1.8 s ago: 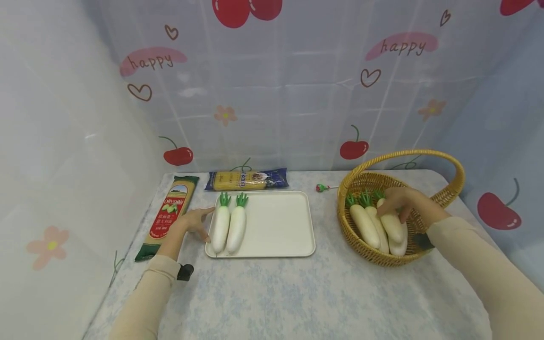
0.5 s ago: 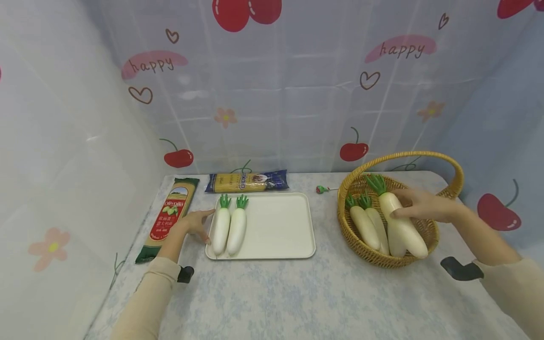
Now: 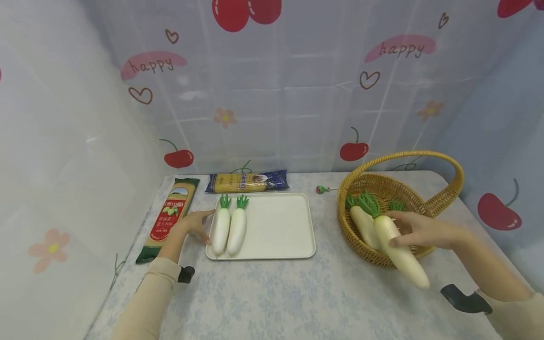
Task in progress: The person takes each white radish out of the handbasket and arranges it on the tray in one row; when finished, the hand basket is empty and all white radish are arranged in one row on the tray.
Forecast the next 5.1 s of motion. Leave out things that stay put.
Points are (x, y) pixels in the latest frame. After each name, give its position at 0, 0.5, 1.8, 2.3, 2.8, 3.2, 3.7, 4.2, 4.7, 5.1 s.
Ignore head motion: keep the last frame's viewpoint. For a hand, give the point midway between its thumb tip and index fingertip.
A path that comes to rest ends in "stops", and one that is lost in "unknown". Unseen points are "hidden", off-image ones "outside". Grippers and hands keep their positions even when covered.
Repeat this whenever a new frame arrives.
cream-white radish with green top: (400, 250) (372, 253) (283, 224) (268, 224) (257, 227) (252, 227) stops
right hand: (387, 229) (361, 230) (279, 206) (265, 208) (257, 211) (254, 211) (253, 213) (253, 216) stops

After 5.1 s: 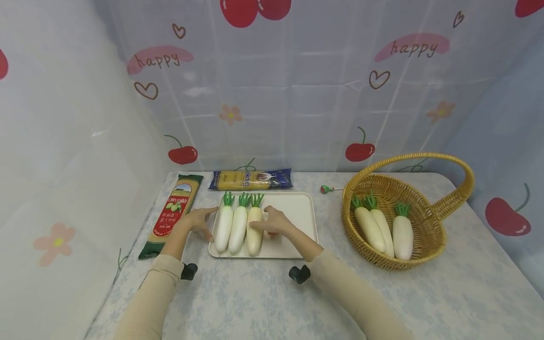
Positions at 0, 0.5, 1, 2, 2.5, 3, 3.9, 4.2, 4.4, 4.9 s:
white radish with green top: (403, 236) (403, 236) (403, 236) (403, 236) (403, 236) (402, 238) (403, 237) (406, 228) (408, 222) (412, 222)
right hand: (260, 216) (286, 233) (338, 227) (395, 204) (395, 213) (404, 222) (403, 226) unknown

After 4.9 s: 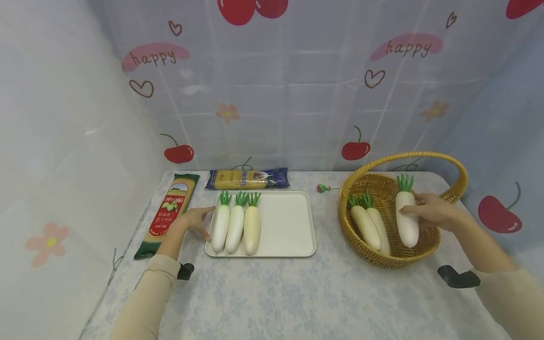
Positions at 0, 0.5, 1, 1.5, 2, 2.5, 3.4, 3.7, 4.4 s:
white radish with green top: (407, 219) (405, 225) (402, 232) (398, 240) (390, 245) (379, 251) (357, 249) (352, 248) (340, 245)
right hand: (409, 201) (409, 207) (407, 215) (401, 221) (392, 226) (381, 230) (358, 227) (353, 225) (340, 224)

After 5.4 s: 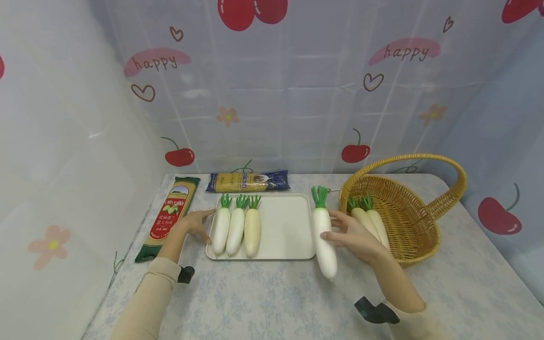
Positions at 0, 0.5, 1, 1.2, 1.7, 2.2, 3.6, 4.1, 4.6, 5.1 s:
white radish with green top: (324, 242) (317, 240) (310, 238) (308, 238) (302, 236) (298, 234) (288, 229) (282, 228) (277, 228) (272, 228)
right hand: (326, 223) (319, 221) (311, 220) (309, 219) (304, 218) (300, 217) (290, 214) (284, 214) (279, 214) (275, 214)

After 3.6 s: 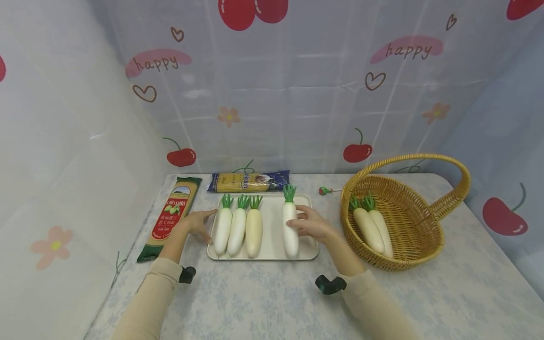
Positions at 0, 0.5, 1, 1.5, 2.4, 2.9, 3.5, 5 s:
white radish with green top: (290, 230) (284, 228) (279, 228) (273, 228) stops
right hand: (292, 214) (286, 214) (280, 214) (276, 215) (273, 214) (273, 216) (274, 217) (356, 218)

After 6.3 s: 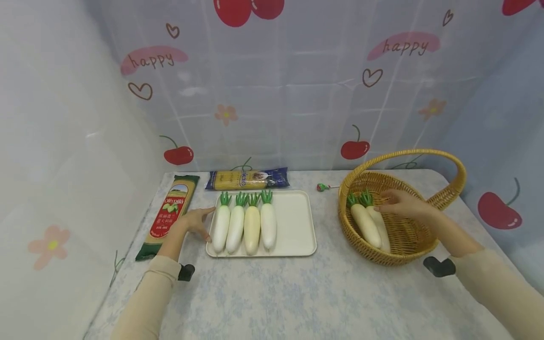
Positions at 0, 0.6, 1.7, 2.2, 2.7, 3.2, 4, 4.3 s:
cream-white radish with green top: (366, 225) (366, 225) (367, 225) (373, 220) (381, 217) (387, 222) (395, 236) (395, 241)
right hand: (379, 201) (369, 205) (361, 212) (372, 205) (380, 202) (387, 205) (396, 218) (396, 222)

